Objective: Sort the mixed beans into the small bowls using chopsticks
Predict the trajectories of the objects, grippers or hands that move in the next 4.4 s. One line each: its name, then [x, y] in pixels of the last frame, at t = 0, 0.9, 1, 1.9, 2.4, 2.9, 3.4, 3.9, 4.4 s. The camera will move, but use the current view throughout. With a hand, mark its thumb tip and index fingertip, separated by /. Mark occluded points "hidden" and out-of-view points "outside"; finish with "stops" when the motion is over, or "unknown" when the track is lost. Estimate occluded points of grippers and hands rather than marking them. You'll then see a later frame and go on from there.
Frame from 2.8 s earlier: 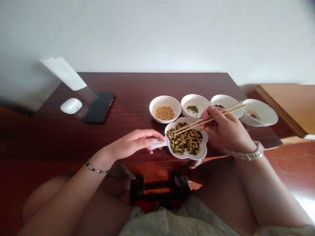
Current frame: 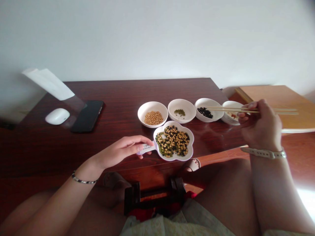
pair of wooden chopsticks: [250, 110] [201, 121] [201, 121] [211, 119] [211, 118] [212, 121] [216, 123] [215, 121] [212, 120]
right hand: [256, 98]/[255, 109] [199, 109]/[196, 120] [200, 109]/[198, 120] [206, 108]/[204, 122] [206, 107]/[205, 121] [205, 111]/[202, 124] [210, 111]/[202, 125] [212, 108]/[204, 124] [208, 108]/[204, 125]

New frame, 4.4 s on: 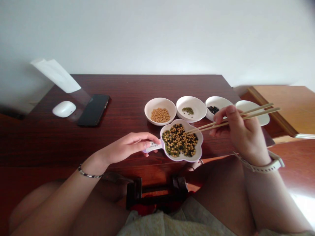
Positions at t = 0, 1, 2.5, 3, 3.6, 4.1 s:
pair of wooden chopsticks: [230, 120] [222, 111] [210, 118] stops
right hand: [228, 106]/[219, 125] [241, 90]/[222, 109] [218, 99]/[204, 118] [212, 101]/[201, 118] [218, 97]/[207, 117] [219, 93]/[214, 115]

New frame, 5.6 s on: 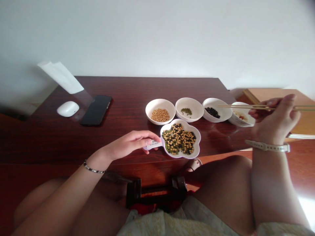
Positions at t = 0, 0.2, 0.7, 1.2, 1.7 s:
pair of wooden chopsticks: [266, 107] [258, 106] [210, 110] [205, 115] [204, 115]
right hand: [297, 97]/[274, 106] [283, 93]/[265, 105] [217, 93]/[208, 110] [209, 98]/[201, 113] [207, 98]/[200, 114]

